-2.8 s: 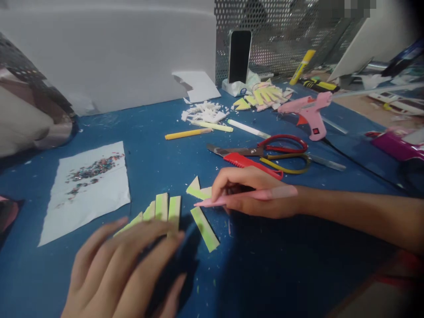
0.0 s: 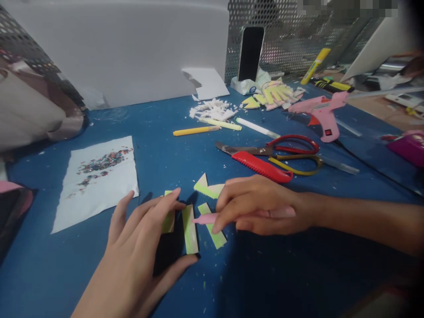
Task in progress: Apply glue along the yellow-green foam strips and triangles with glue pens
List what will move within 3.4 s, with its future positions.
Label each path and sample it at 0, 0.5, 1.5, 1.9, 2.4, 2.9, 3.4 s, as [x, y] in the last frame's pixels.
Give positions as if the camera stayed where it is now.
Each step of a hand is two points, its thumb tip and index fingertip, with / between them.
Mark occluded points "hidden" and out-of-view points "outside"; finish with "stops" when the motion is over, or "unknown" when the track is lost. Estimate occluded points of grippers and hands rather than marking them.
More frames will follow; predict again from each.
pink glue pen: [245, 215] [243, 210] [241, 205] [260, 196] [258, 196] [259, 211] [263, 211]
left hand: [186, 246]/[176, 196] [188, 246]/[179, 195] [188, 249]/[179, 197] [194, 262]/[190, 208] [194, 268]/[204, 219] [196, 275]/[206, 220] [192, 270]/[204, 221]
right hand: [233, 235]/[218, 240] [229, 222]/[215, 231] [227, 213]/[212, 221] [241, 194]/[234, 219] [241, 198]/[227, 202] [244, 218]/[234, 217] [246, 215]/[240, 217]

